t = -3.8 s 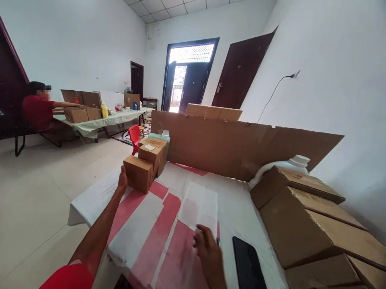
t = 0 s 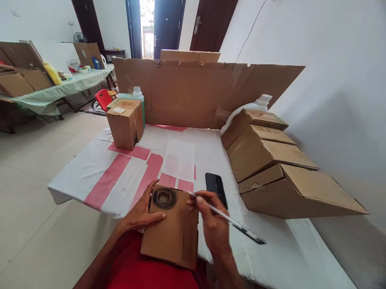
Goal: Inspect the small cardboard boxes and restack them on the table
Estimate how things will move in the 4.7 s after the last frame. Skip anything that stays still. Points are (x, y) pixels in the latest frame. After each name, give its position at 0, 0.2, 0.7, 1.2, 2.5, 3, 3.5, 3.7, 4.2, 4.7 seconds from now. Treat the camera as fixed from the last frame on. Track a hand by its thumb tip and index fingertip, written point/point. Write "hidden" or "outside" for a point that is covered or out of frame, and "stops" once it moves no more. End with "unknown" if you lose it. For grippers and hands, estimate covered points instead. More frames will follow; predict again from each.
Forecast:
flat cardboard box with dark ring mark: (171, 226) (169, 228) (170, 225) (173, 224) (189, 217) (182, 221) (175, 225) (170, 223) (165, 199) (165, 196)
pen with black grip: (226, 218) (194, 216) (209, 173) (195, 184) stops
black smartphone: (216, 189) (216, 189) (216, 189) (218, 186) (168, 224) (169, 224) (179, 222) (204, 213) (213, 197) (213, 197)
left hand: (165, 214)/(157, 178) (167, 215)/(160, 180) (163, 209)/(153, 180) (165, 208)/(156, 179) (170, 211)/(166, 188) unknown
right hand: (198, 197)/(196, 197) (169, 204)/(167, 207) (200, 184)/(200, 193) (208, 191)/(220, 192) (180, 213)/(152, 223) (182, 215)/(155, 216) (192, 213)/(167, 215) (224, 208)/(194, 203) (221, 192)/(217, 198) (213, 195)/(222, 194)

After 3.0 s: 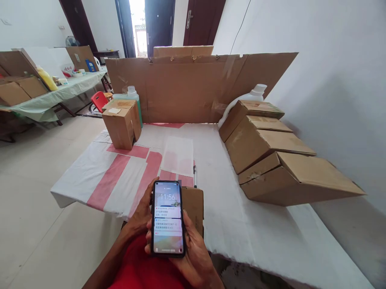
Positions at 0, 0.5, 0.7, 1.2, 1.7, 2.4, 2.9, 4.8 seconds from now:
flat cardboard box with dark ring mark: (183, 216) (178, 220) (174, 219) (166, 195) (164, 192) (162, 192) (160, 199) (275, 187)
black smartphone: (168, 218) (177, 216) (201, 205) (212, 191) stops
right hand: (181, 209)/(155, 212) (190, 206)/(166, 211) (221, 199)/(192, 197) (220, 185)/(217, 191) (213, 189)/(222, 187) (206, 190)/(220, 188) (185, 222)/(181, 203) unknown

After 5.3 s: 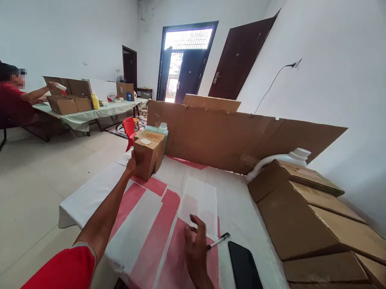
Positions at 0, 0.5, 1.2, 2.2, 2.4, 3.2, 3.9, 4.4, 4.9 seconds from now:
narrow cardboard box with white label: (145, 158) (172, 174) (189, 213) (180, 253) (180, 258) outside outside outside outside
pen with black grip: (218, 242) (218, 242) (218, 242) (218, 242) (218, 242) (218, 242) (261, 277) (248, 261) (213, 228)
left hand: (141, 152)/(138, 149) (163, 204)/(157, 191) (185, 236)/(174, 202) (169, 206)/(168, 195) (165, 206)/(167, 198) (182, 237)/(180, 213) (186, 257)/(180, 216) (184, 258)/(179, 216) (182, 246)/(174, 211)
right hand: (189, 224)/(192, 214) (175, 193)/(177, 187) (216, 224)/(201, 209) (197, 223)/(190, 215) (195, 231)/(190, 216) (215, 243)/(211, 258) (225, 253)/(220, 250) (215, 245)/(209, 245) (210, 246)/(210, 238)

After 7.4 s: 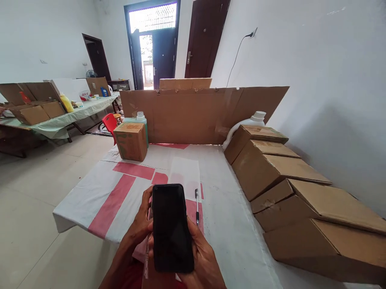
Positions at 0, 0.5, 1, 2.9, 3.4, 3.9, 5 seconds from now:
narrow cardboard box with white label: hidden (169, 243) hidden outside stops
cardboard box with green print: (131, 141) (131, 141) (131, 141) (131, 141) (131, 141) (136, 146) (156, 190)
black smartphone: (172, 228) (221, 212) stops
right hand: (183, 215)/(162, 219) (228, 205)/(225, 215) (203, 220)/(205, 205) unknown

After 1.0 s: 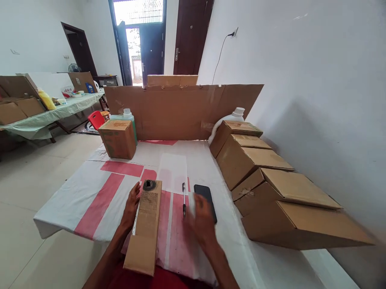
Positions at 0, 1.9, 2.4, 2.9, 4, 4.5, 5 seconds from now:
cardboard box with green print: (119, 139) (119, 139) (119, 139) (124, 144) (143, 187) (145, 192) (155, 184)

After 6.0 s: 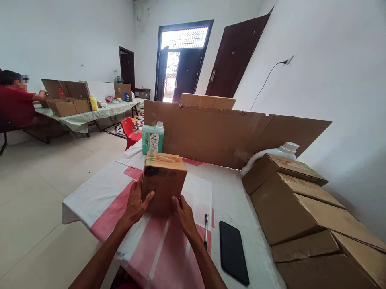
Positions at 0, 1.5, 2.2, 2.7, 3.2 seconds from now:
cardboard box with green print: (163, 182) (185, 270) outside (180, 287) (181, 277)
pen with black grip: (206, 230) (207, 218) (228, 274) (258, 216) (206, 217)
left hand: (151, 189)/(145, 175) (166, 239)/(167, 207) (177, 254)/(174, 213) (166, 245)/(166, 208) (163, 237)/(160, 204)
right hand: (174, 195)/(171, 197) (204, 237)/(208, 246) (181, 246)/(180, 241) (226, 216)/(226, 212) (198, 235)/(202, 233)

